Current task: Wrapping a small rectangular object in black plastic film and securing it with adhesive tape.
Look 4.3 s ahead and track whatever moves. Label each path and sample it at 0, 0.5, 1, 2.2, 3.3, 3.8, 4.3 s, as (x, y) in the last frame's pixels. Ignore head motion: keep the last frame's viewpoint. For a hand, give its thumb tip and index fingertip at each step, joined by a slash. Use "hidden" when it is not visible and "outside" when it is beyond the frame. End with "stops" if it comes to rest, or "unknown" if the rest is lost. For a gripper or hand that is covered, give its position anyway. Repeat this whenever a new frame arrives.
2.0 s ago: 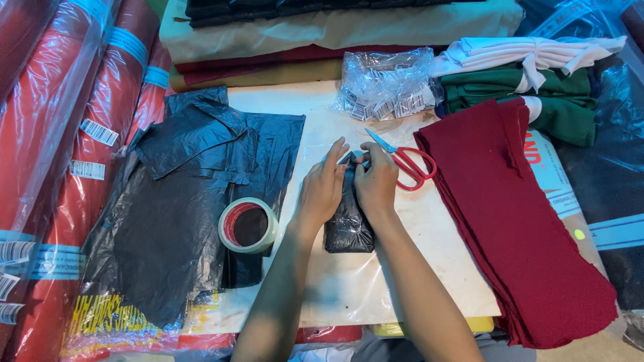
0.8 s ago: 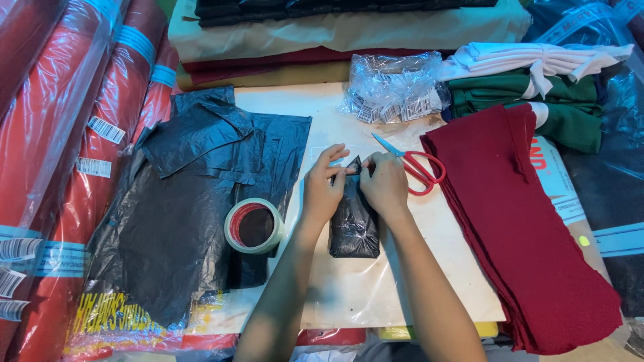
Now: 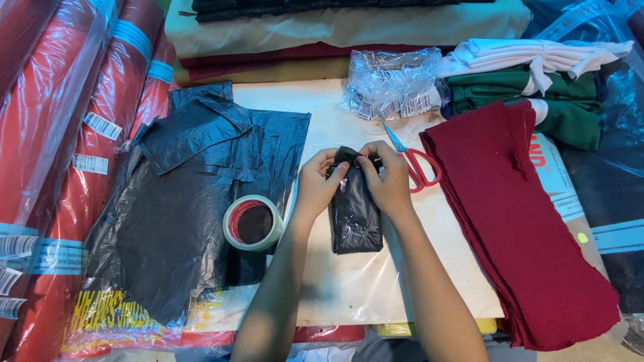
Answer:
right hand: (359, 157)/(360, 157) (366, 154)/(363, 151) (362, 169)/(359, 163) (381, 169)/(365, 165) (373, 159)/(370, 143) (367, 165)/(362, 155) (372, 162)/(373, 135)

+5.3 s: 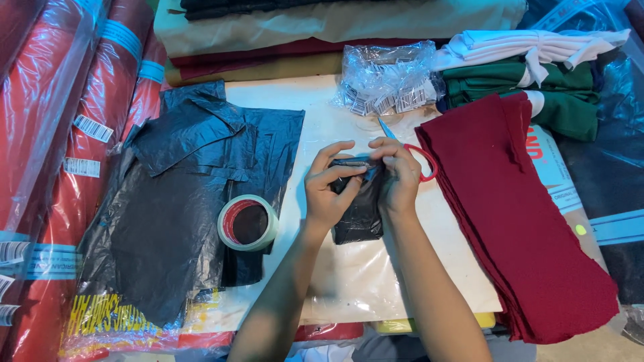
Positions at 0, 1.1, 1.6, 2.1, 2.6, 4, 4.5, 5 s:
small black plastic-wrapped package: (357, 199) (363, 194) (337, 175) (352, 182) (348, 186) (351, 203) stops
roll of clear adhesive tape: (248, 223) (248, 223) (248, 223) (248, 223) (248, 223) (245, 228) (370, 162) (353, 169)
left hand: (359, 172)/(367, 169) (357, 166)/(360, 164) (328, 153)/(331, 151) (340, 158)/(343, 159) (345, 164)/(338, 145) (278, 212)/(281, 182) (375, 178)/(357, 149) (353, 184)/(335, 135)
right hand: (387, 161)/(373, 156) (362, 154)/(370, 173) (325, 175)/(331, 139) (366, 152)/(374, 134) (347, 158)/(366, 143) (394, 152)/(391, 136) (392, 167)/(378, 142) (356, 191)/(362, 138)

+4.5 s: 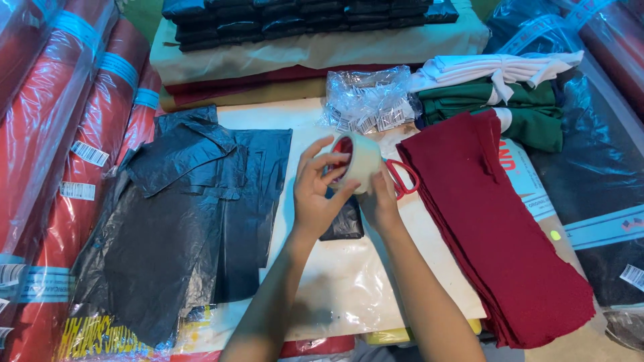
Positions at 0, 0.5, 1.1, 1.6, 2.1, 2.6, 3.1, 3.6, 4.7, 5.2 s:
roll of clear adhesive tape: (355, 164) (340, 170) (331, 161) (335, 166) (338, 167) (338, 168) (339, 167) (336, 167) (329, 164) (328, 162)
left hand: (362, 180)/(344, 154) (342, 187)/(325, 143) (340, 186)/(311, 139) (345, 190)/(316, 144) (353, 195)/(319, 143) (347, 187)/(338, 157) (346, 182)/(343, 160) (344, 181)/(339, 160) (340, 174)/(338, 164) (330, 169)/(344, 164)
right hand: (379, 171)/(365, 149) (345, 193)/(349, 144) (353, 183)/(349, 181) (355, 186)/(351, 187) (359, 186)/(352, 186) (357, 184)/(349, 182) (358, 185)/(350, 183) (357, 186)/(347, 180) (358, 168)/(355, 162) (358, 165)/(356, 164)

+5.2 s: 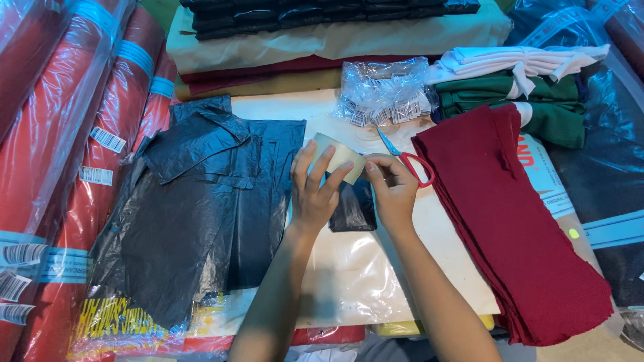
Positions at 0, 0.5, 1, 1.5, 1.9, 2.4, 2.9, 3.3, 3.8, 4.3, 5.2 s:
roll of clear adhesive tape: (338, 159) (343, 161) (332, 161) (338, 161) (341, 163) (329, 160) (332, 159) (334, 166) (328, 158) (329, 197) (328, 232)
left hand: (339, 166)/(354, 161) (340, 169)/(368, 168) (340, 167)/(351, 163) (339, 170)/(361, 165) (346, 172)/(365, 166) (335, 165)/(344, 161) (333, 167)/(355, 161) (336, 170)/(356, 169) (344, 169)/(329, 152) (301, 176)/(307, 142) (321, 241)/(355, 209)
right hand: (368, 162)/(366, 161) (372, 164)/(367, 168) (362, 164)/(358, 162) (364, 168)/(360, 170) (367, 168)/(360, 175) (362, 164)/(352, 164) (359, 170)/(356, 168) (361, 173)/(358, 176) (366, 165)/(361, 167) (368, 182)/(362, 183) (364, 204)/(357, 210)

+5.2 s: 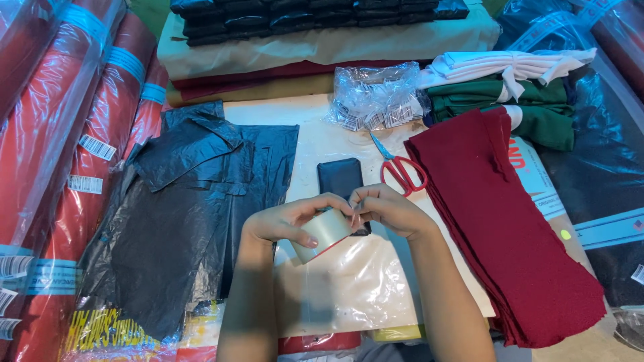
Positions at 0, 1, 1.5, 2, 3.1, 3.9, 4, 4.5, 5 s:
roll of clear adhesive tape: (322, 234) (333, 205) (333, 206) (335, 207) (336, 209) (334, 211) (334, 210) (338, 208) (331, 204)
left hand: (315, 244)/(349, 211) (343, 234)/(348, 169) (343, 235)/(347, 168) (345, 240)/(349, 171) (344, 239)/(352, 179) (336, 244)/(347, 178) (337, 242)/(348, 175) (345, 242)/(352, 176) (342, 236)/(346, 170)
right hand: (357, 206)/(351, 212) (353, 176)/(349, 182) (355, 176)/(348, 182) (353, 179)/(348, 175) (351, 176)/(350, 184) (398, 156)/(351, 178) (397, 157)/(353, 173) (361, 173)/(357, 180) (390, 156)/(381, 160)

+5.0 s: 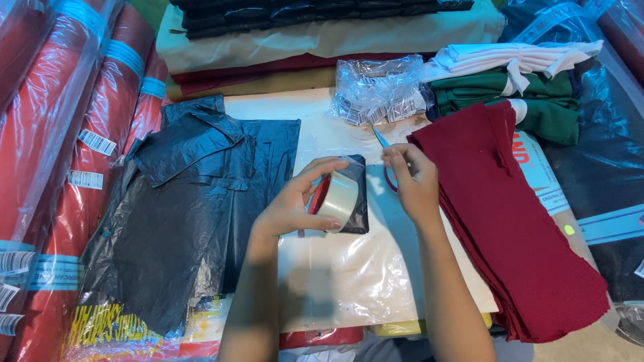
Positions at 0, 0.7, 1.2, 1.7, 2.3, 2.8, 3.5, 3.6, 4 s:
roll of clear adhesive tape: (333, 200) (312, 178) (317, 186) (336, 204) (340, 208) (342, 216) (322, 202) (324, 204) (326, 206)
red-handled scissors: (396, 160) (391, 158) (384, 179) (378, 165) (383, 162) (382, 173) (375, 201) stops
left hand: (345, 232)/(349, 166) (325, 199)/(312, 140) (328, 216)/(322, 149) (347, 235)/(355, 167) (349, 241)/(358, 171) (343, 251)/(362, 176) (328, 237)/(338, 161) (329, 240)/(340, 162) (329, 238)/(341, 167)
right hand: (393, 152)/(384, 156) (398, 170)/(395, 154) (381, 204)/(375, 163) (359, 181)/(376, 142) (356, 176)/(374, 148) (363, 189)/(367, 154) (370, 214)/(360, 190) stops

